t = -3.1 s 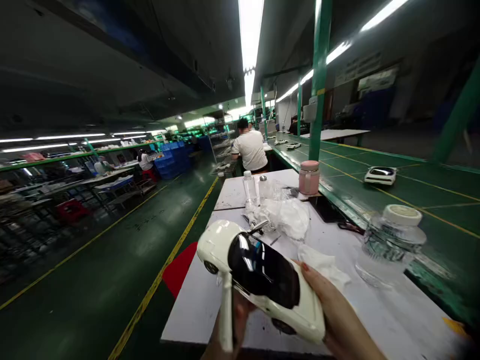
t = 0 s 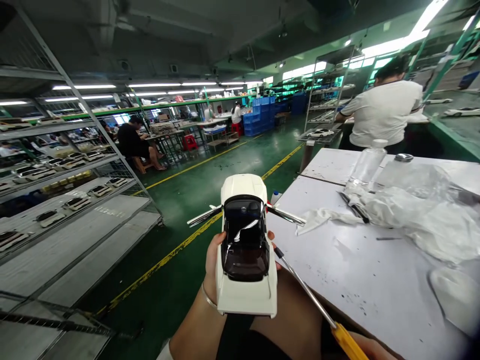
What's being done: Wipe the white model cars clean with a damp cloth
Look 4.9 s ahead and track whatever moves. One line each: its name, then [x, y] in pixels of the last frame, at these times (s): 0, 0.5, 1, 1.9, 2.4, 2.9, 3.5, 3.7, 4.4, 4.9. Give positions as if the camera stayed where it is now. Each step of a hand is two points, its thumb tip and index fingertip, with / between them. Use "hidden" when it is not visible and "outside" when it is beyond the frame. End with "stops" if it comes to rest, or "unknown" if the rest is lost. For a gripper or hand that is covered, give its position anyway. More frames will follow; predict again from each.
white model car: [245, 243] [239, 236] [219, 231] [255, 238] [259, 228] [265, 234] [251, 236] [255, 241] [259, 242] [270, 240]
small white cloth: [319, 218] [319, 218] [319, 218] [239, 220] [306, 200] [290, 214] [321, 215] [293, 216] [341, 208] [348, 247]
left hand: [230, 231]/[265, 226] [223, 226]/[255, 220] [209, 217]/[223, 202] [241, 217]/[250, 212] [242, 214]/[260, 209] [246, 219]/[264, 214] [246, 221]/[260, 208] [246, 225]/[258, 208] [255, 224]/[273, 212] [246, 221]/[267, 212]

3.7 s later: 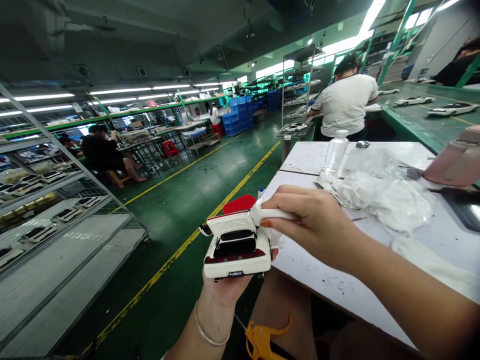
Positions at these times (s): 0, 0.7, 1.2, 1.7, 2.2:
white model car: [235, 246] [240, 246] [251, 242] stops
small white cloth: [266, 216] [313, 200] [325, 235] [325, 235] [289, 229]
left hand: [226, 230]/[236, 212] [234, 229]/[252, 214] [226, 227]/[246, 214] stops
right hand: [265, 216]/[264, 221] [314, 192]/[317, 200] [320, 218]/[321, 217] [312, 216]/[309, 208] [296, 222]/[292, 216]

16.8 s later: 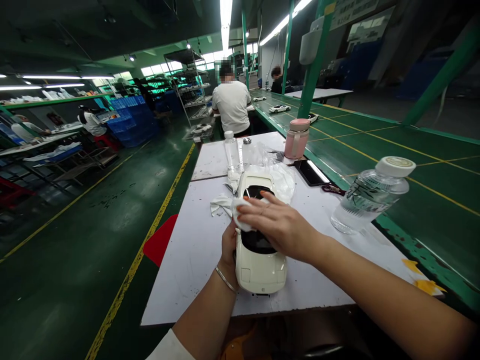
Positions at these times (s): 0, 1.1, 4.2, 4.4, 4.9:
white model car: [259, 235] [263, 236] [260, 242] [266, 237] [266, 245]
larger white cloth: [241, 213] [278, 188] [289, 206] [299, 204] [263, 194]
left hand: [238, 212]/[261, 209] [245, 225]/[268, 218] [236, 211]/[280, 219] [239, 210]/[280, 217] [245, 210]/[275, 209]
right hand: [257, 222]/[239, 221] [287, 197]/[275, 184] [298, 217]/[282, 204] [311, 201]/[290, 189] [273, 201]/[255, 198]

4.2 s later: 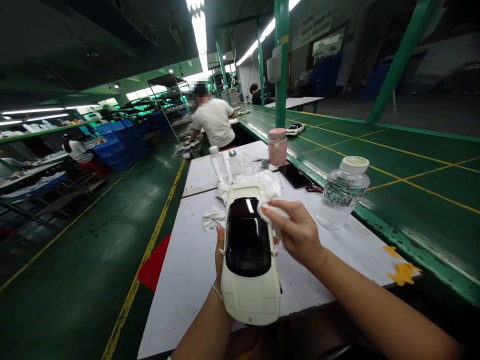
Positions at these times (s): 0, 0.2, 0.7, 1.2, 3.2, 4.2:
white model car: [249, 250] [255, 244] [256, 252] [249, 239] [247, 245] [236, 239]
larger white cloth: [270, 212] [279, 208] [246, 204] [280, 235] stops
left hand: [224, 223]/[266, 225] [227, 222]/[266, 223] [233, 221]/[260, 216] [221, 221]/[254, 217] [229, 229]/[245, 231] [211, 226]/[247, 214]
right hand: [280, 221]/[262, 211] [290, 204]/[269, 196] [257, 209]/[240, 208] [272, 233]/[265, 218] [278, 201]/[268, 198] [268, 294]/[269, 241]

